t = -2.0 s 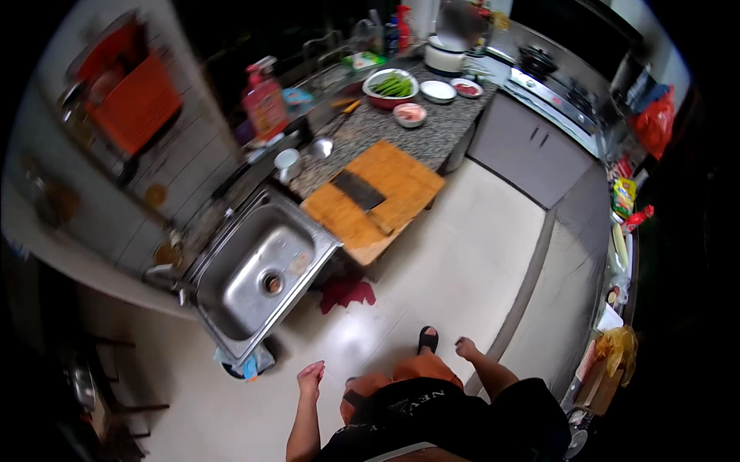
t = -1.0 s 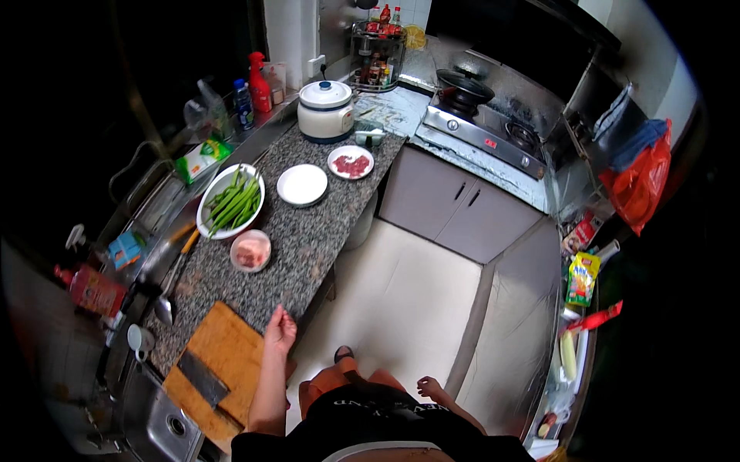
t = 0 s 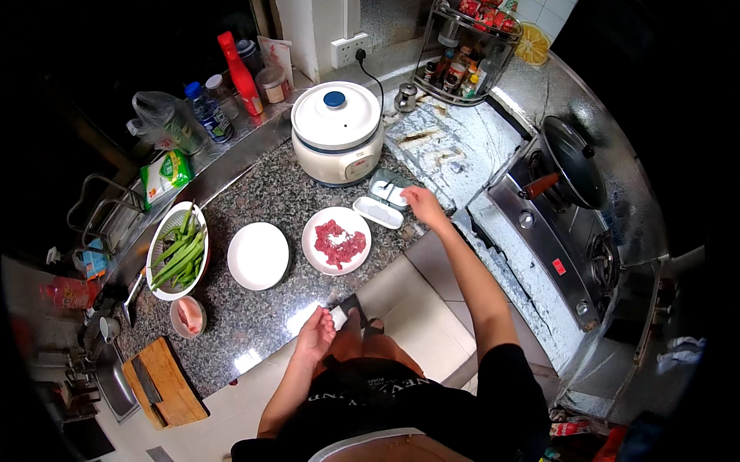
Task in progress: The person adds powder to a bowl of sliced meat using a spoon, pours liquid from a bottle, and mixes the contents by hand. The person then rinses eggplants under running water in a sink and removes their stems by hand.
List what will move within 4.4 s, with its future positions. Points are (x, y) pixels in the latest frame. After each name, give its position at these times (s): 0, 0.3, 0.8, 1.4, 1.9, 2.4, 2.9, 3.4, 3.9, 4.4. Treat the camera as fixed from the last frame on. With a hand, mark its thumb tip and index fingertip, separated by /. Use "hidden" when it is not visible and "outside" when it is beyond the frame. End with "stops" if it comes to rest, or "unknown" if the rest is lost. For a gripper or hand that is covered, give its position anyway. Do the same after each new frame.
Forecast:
small dark spoon: hidden hidden (386, 194) (413, 192) (413, 194) (364, 199) (346, 216) (343, 218) (355, 207) (373, 178)
left hand: (317, 308)/(324, 313) (343, 271)/(351, 276) (384, 236)/(383, 234) (390, 234)/(380, 226) (389, 235)/(376, 223) (399, 236)/(385, 229) (398, 238)/(392, 231) (402, 241)/(391, 231) (408, 245)/(395, 236) (399, 240)/(388, 229)
right hand: (405, 195)/(403, 197) (395, 182)/(396, 183) (392, 181)/(389, 179) (428, 195)/(425, 191) (427, 194)/(424, 193) (384, 190)/(380, 189) (362, 205)/(358, 204) (362, 206)/(358, 205) (375, 195)/(371, 195) (388, 174)/(385, 172)

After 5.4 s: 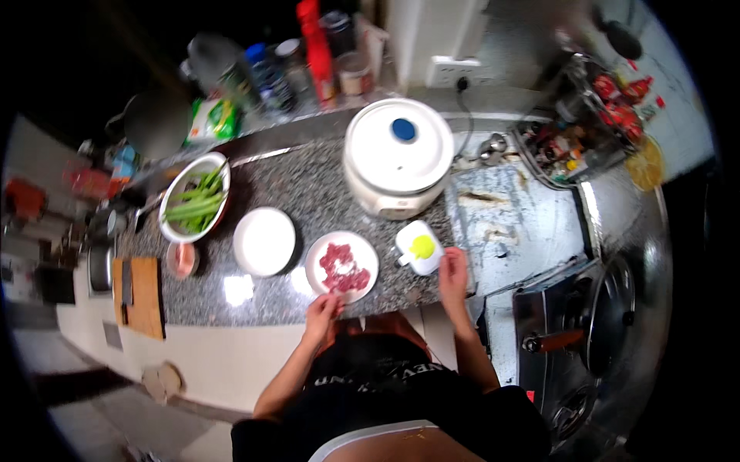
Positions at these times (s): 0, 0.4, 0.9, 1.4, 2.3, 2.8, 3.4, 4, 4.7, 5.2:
glass sauce bottle with gold cap: (555, 146) (555, 146) (555, 146) (555, 146) (573, 141) (533, 179) (294, 295) (276, 300) (282, 285) (281, 283)
left hand: (335, 297)/(341, 299) (336, 284)/(340, 286) (330, 278)/(335, 278) (356, 265)/(361, 269) (372, 266)/(377, 271) (427, 256)/(415, 199) (295, 312)/(285, 281) (278, 318)/(285, 296) (290, 304)/(298, 287) (291, 303)/(295, 288)
right hand: (447, 258)/(449, 251) (419, 209)/(427, 198) (572, 125)/(581, 127) (573, 152)/(579, 152) (585, 138)/(595, 130) (560, 175)/(571, 134) (291, 295)/(296, 271) (365, 299)/(377, 284) (393, 310)/(404, 301) (392, 310)/(401, 300)

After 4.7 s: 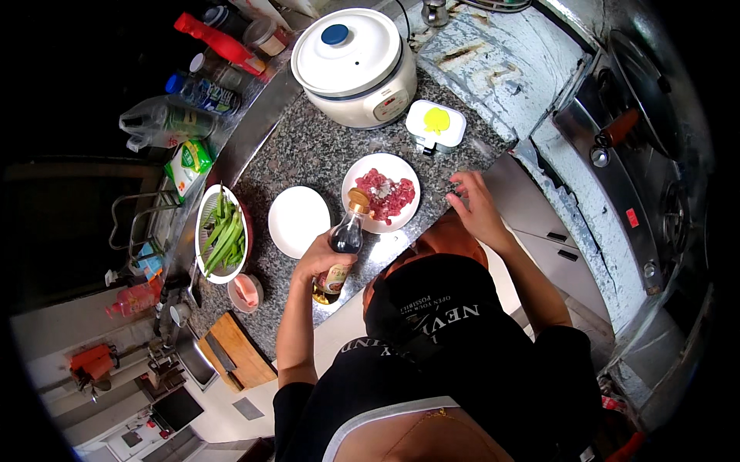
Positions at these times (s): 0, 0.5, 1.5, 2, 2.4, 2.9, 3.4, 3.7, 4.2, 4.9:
glass sauce bottle with gold cap: (341, 249) (339, 249) (338, 247) (338, 246) (337, 245) (335, 239) (346, 250) (353, 244) (472, 135) (517, 74)
left hand: (354, 258)/(353, 239) (355, 256)/(351, 242) (354, 257)/(350, 241) (355, 257)/(351, 241) (354, 255)/(350, 239) (352, 251)/(348, 234) (360, 264)/(359, 241) (369, 262)/(365, 229) (447, 201)/(409, 155) (388, 226)/(378, 222)

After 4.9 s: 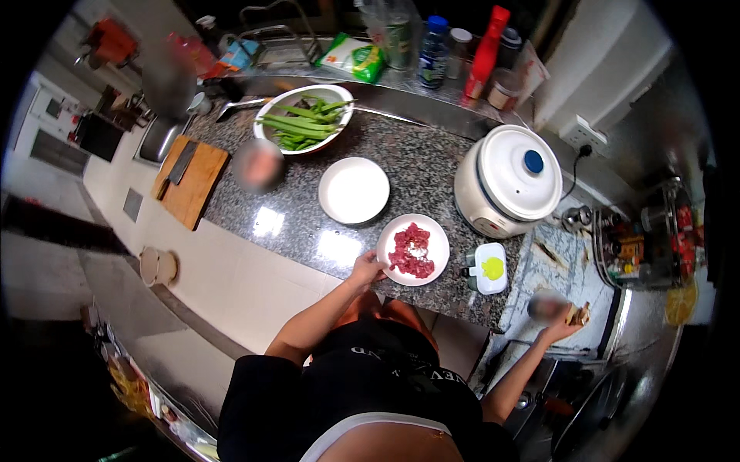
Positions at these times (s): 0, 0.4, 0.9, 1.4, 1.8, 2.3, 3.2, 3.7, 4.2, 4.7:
white bowl of sliced meat: (413, 249) (378, 267) (310, 230) (318, 222) stops
left hand: (386, 265)/(385, 255) (344, 282)/(345, 272) (282, 251)/(284, 243) (288, 240)/(290, 234) stops
right hand: (570, 306)/(583, 309) (540, 322)/(545, 326) (298, 252)/(283, 218) (293, 231)/(286, 210) (288, 226)/(286, 220) (302, 229)/(292, 216) (312, 234)/(294, 208) (294, 233)/(277, 211) (302, 226)/(288, 209) (293, 227)/(281, 208)

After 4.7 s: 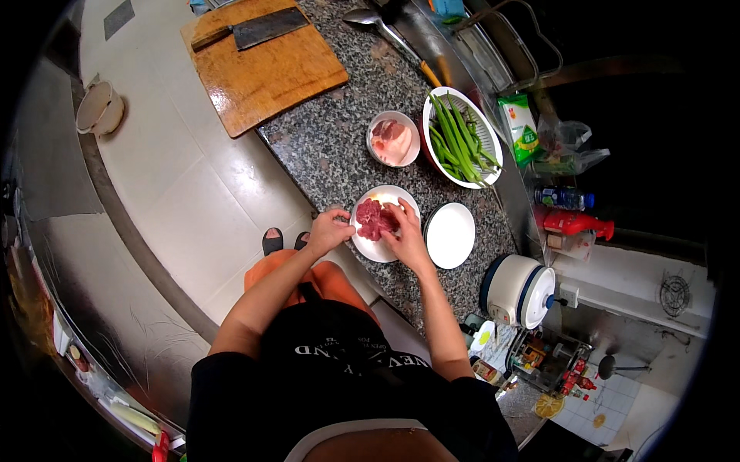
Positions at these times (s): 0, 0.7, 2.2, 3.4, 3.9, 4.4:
right hand: (386, 233)/(388, 208) (383, 232)/(387, 212) (381, 243)/(389, 216) (367, 228)/(367, 207) (391, 228)/(392, 209) (374, 234)/(369, 220)

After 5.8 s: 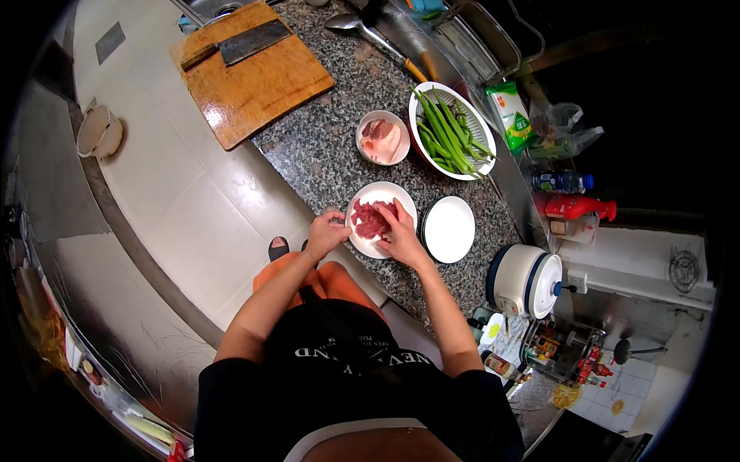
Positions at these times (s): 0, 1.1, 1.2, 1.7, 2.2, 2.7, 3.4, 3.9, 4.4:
right hand: (376, 237)/(380, 209) (381, 240)/(381, 211) (377, 233)/(377, 210) (365, 226)/(373, 200) (386, 243)/(390, 214) (374, 230)/(383, 203) (388, 225)/(397, 206) (377, 219)/(384, 197) (377, 230)/(376, 216)

